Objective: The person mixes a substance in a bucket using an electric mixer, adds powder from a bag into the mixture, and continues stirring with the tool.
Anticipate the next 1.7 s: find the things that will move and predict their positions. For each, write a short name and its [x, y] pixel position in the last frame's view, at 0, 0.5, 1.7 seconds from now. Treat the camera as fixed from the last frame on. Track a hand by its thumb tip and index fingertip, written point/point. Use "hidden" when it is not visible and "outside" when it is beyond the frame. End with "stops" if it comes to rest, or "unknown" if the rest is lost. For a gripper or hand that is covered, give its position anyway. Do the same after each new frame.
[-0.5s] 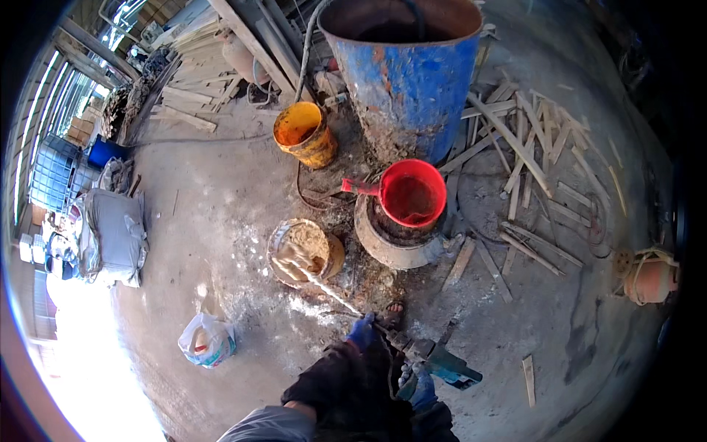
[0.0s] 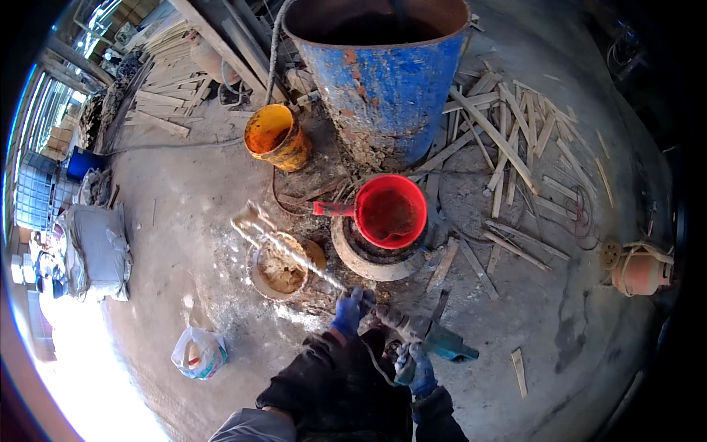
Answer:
teal electric paddle mixer: [411, 327] [417, 269] [420, 318]
left hand: [359, 288]/[365, 291] [367, 257]/[369, 253] [434, 290]/[437, 275]
right hand: [415, 347]/[409, 347] [418, 288]/[414, 287] [611, 281]/[605, 283]

